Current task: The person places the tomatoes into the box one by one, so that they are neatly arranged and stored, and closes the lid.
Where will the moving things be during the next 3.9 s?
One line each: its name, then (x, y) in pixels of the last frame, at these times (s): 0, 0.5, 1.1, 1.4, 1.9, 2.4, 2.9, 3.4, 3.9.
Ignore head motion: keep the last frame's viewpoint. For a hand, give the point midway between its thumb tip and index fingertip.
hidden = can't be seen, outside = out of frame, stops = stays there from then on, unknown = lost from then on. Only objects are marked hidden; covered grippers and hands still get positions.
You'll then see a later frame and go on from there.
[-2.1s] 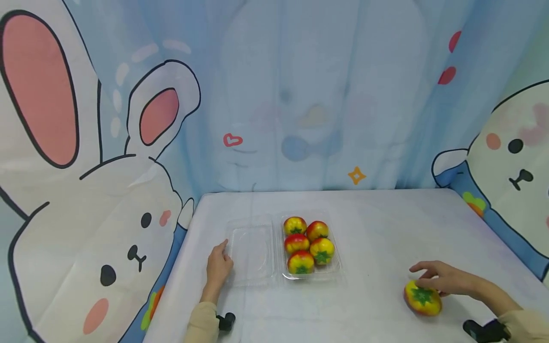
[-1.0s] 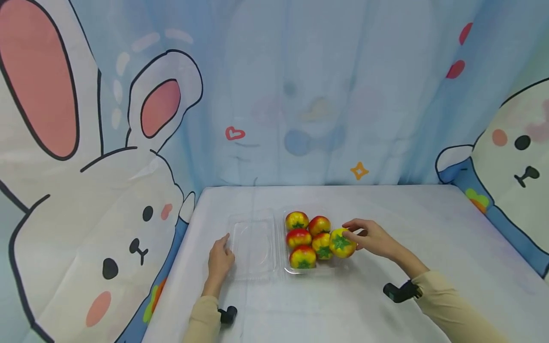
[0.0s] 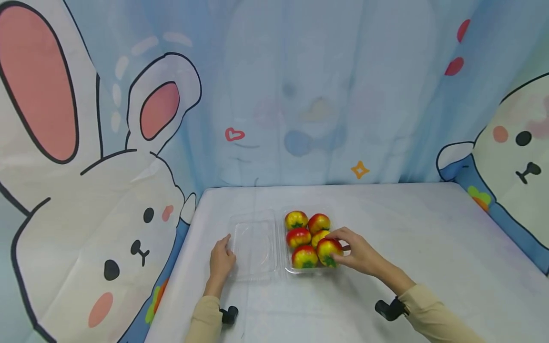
clear plastic clamshell box lid: (255, 246) (255, 246) (251, 242) (254, 238) (263, 233) (271, 232) (282, 225) (300, 224) (312, 227)
left hand: (246, 240) (245, 240) (242, 228) (244, 220) (260, 206) (282, 198) (301, 192) (324, 193) (336, 197)
right hand: (341, 245) (342, 249) (341, 252) (342, 253) (342, 253) (341, 245) (358, 239) (380, 243) (383, 234)

